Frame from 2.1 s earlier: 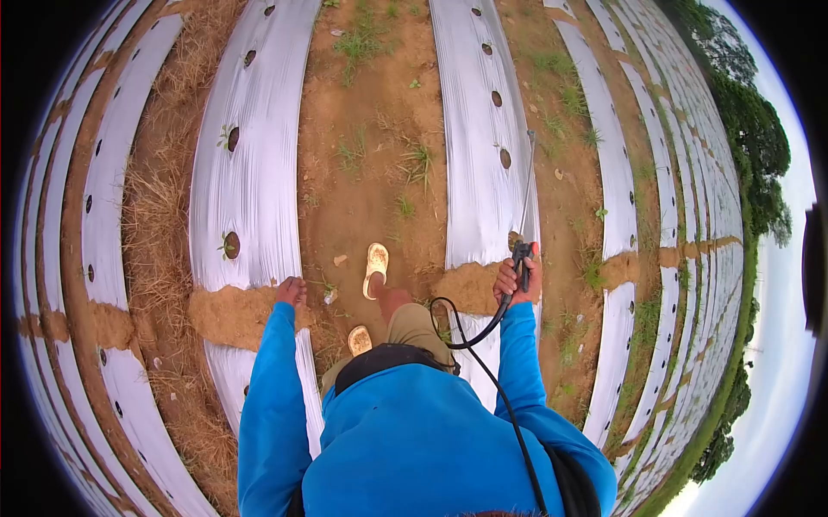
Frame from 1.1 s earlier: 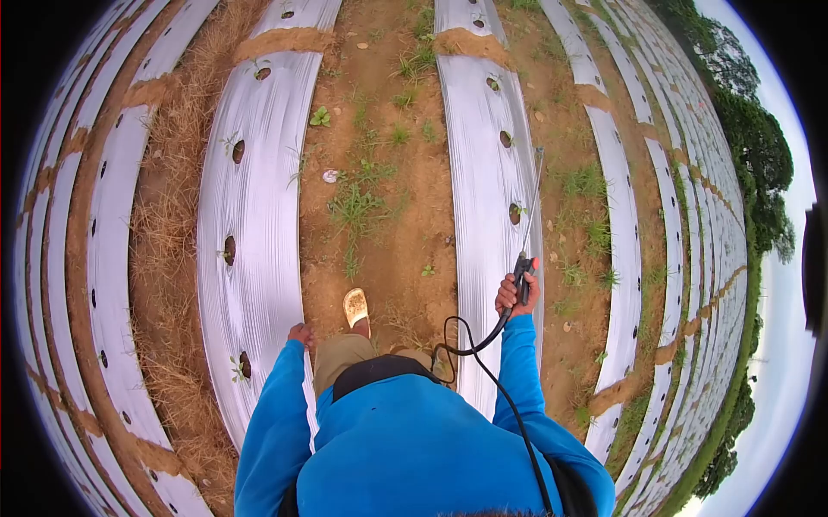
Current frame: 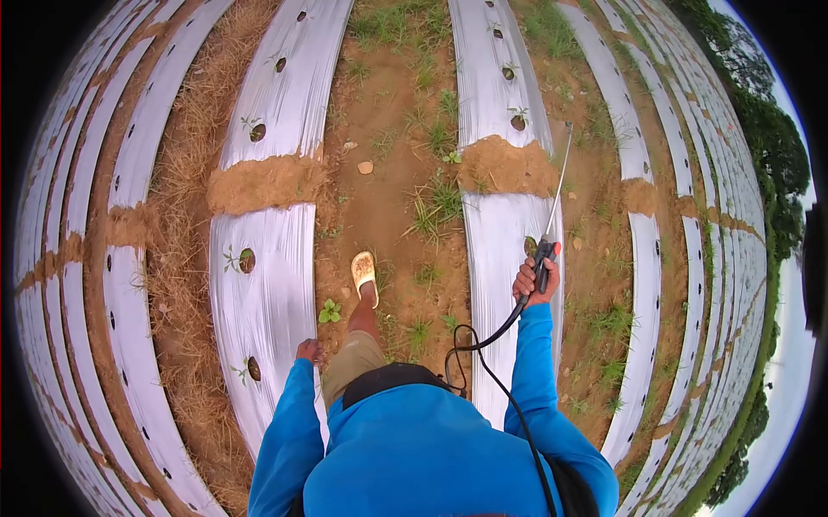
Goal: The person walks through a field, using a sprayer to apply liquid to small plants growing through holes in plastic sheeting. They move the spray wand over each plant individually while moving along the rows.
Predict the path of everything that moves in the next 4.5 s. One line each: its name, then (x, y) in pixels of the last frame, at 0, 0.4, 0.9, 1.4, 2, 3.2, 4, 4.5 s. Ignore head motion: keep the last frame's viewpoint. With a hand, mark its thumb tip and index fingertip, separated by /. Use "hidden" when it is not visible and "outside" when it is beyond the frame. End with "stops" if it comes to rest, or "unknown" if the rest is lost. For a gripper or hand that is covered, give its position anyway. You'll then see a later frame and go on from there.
spray wand with black handle: (547, 233) (530, 108) (511, 18) outside outside outside outside outside
left hand: (317, 340)/(320, 345) (314, 188)/(316, 195) (342, 103)/(341, 110) (351, 43)/(351, 46) outside outside outside outside
right hand: (549, 260)/(535, 266) (538, 129)/(526, 135) (516, 28)/(508, 29) unknown

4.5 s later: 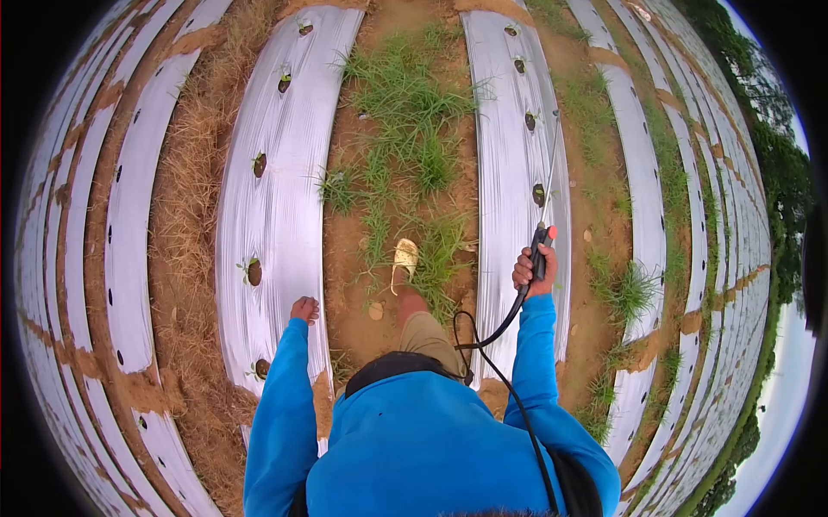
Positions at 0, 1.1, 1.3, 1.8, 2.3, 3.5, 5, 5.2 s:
spray wand with black handle: (542, 220) outside outside outside outside outside outside outside
left hand: (313, 298)/(316, 304) (349, 34)/(349, 39) (350, 12)/(351, 17) outside outside outside outside outside
right hand: (543, 245)/(530, 253) outside outside outside outside outside outside outside

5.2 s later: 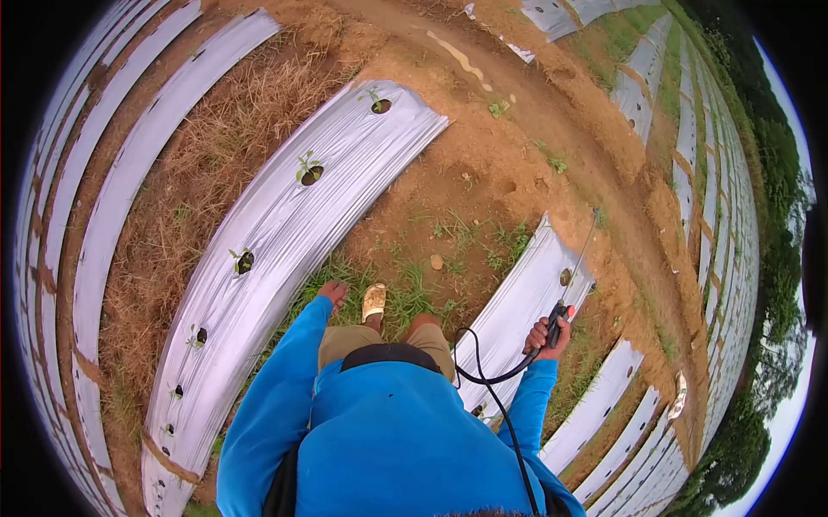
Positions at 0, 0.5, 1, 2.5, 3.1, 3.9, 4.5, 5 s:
spray wand with black handle: (563, 297) (481, 162) (464, 211) (215, 481) (192, 516) outside outside outside
left hand: (345, 285)/(344, 291) (329, 285)/(333, 292) (369, 340)/(370, 346) (337, 484)/(338, 481) (323, 507)/(325, 503) outside outside outside
right hand: (562, 319)/(548, 323) (509, 184)/(499, 196) (501, 219)/(503, 229) (222, 477)/(232, 478) (190, 513)/(197, 514) outside outside outside

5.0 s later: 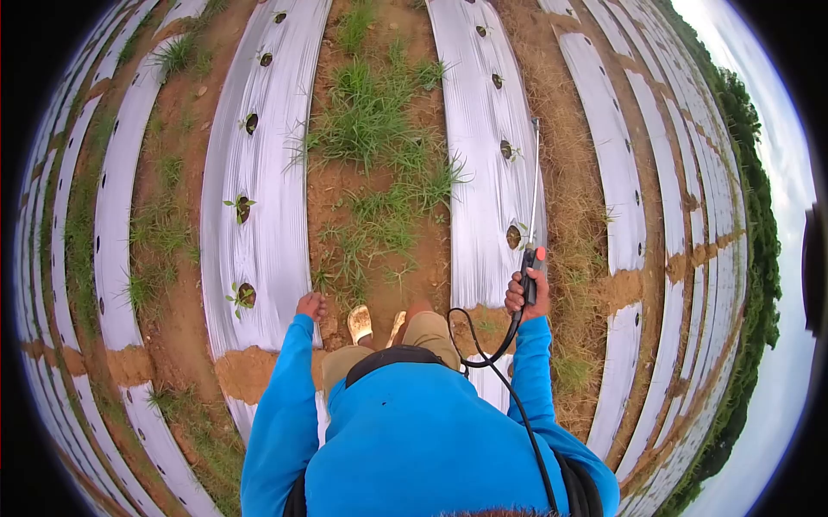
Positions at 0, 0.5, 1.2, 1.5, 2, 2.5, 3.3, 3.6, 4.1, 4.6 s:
spray wand with black handle: (530, 240) (515, 73) outside outside outside outside outside outside outside outside
left hand: (320, 293)/(322, 300) (327, 200)/(328, 207) (357, 51)/(358, 56) (358, 3)/(359, 7) outside outside outside outside outside outside
right hand: (531, 270)/(520, 278) (519, 94)/(512, 99) outside outside outside outside outside outside outside outside

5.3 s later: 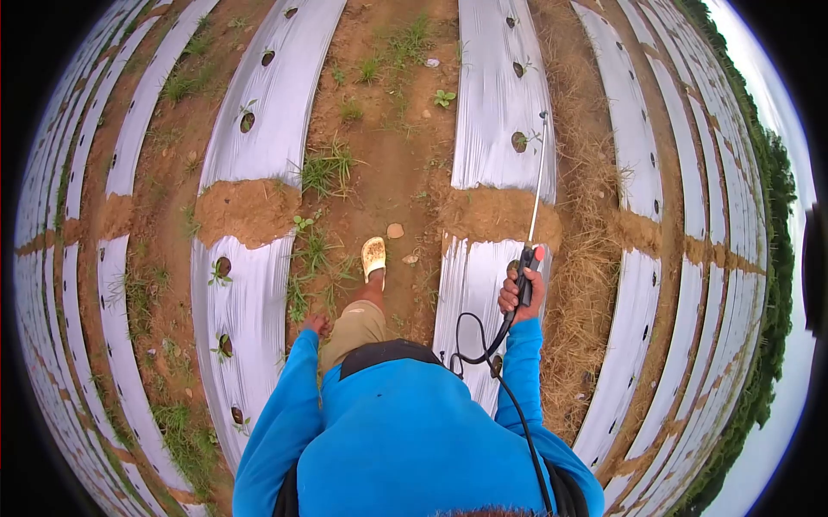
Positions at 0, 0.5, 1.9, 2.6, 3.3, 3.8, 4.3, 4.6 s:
spray wand with black handle: (529, 242) (531, 68) outside outside outside outside outside outside
left hand: (323, 314)/(325, 319) (332, 138)/(333, 145) outside outside outside outside outside outside
right hand: (530, 271)/(518, 279) (536, 86)/(526, 90) outside outside outside outside outside outside

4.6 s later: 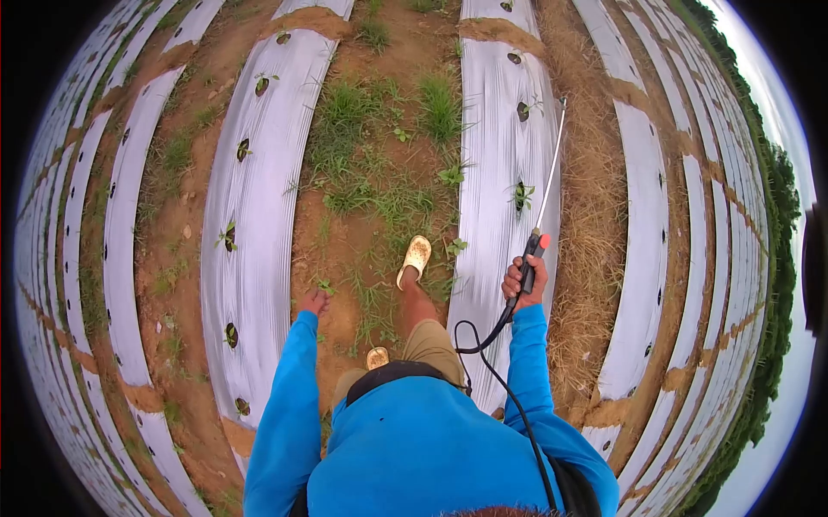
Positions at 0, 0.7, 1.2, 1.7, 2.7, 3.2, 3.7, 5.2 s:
spray wand with black handle: (537, 227) (510, 23) outside outside outside outside outside outside
left hand: (324, 293)/(326, 299) (334, 141)/(337, 145) (359, 16)/(360, 20) outside outside outside outside outside
right hand: (531, 256)/(521, 264) (511, 35)/(504, 40) outside outside outside outside outside outside

